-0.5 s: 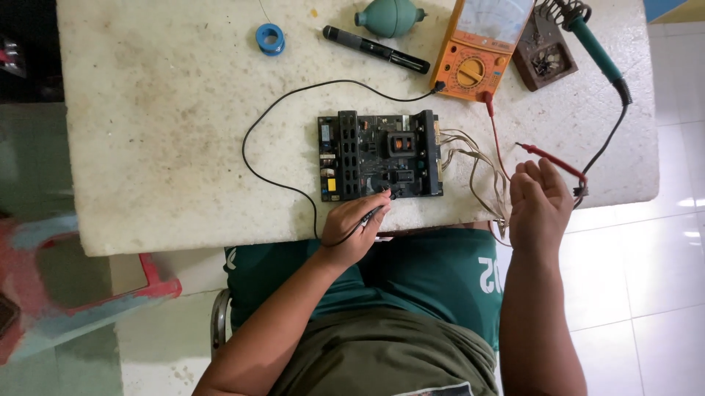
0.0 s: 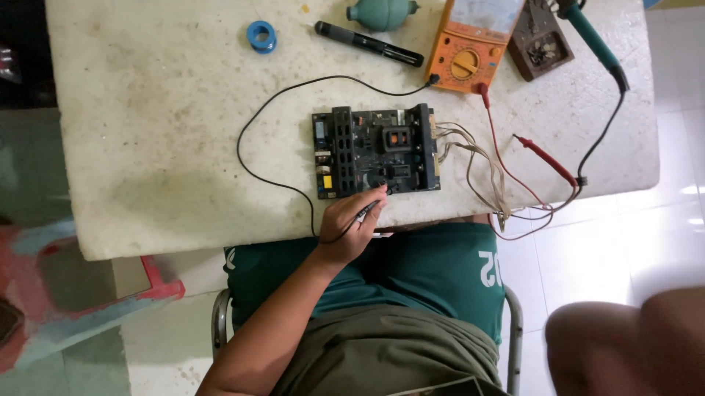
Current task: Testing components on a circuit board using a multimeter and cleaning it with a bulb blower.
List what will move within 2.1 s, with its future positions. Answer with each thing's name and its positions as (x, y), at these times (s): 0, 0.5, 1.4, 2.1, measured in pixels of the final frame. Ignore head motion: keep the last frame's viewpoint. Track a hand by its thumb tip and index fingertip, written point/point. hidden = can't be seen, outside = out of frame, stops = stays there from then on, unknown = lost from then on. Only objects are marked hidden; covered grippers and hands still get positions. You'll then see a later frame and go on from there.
black multimeter probe: (368, 210) (366, 207) (265, 140) (265, 140)
left hand: (387, 201)/(389, 195) (383, 202)/(383, 195) (294, 166)/(287, 158) (307, 175)/(309, 153)

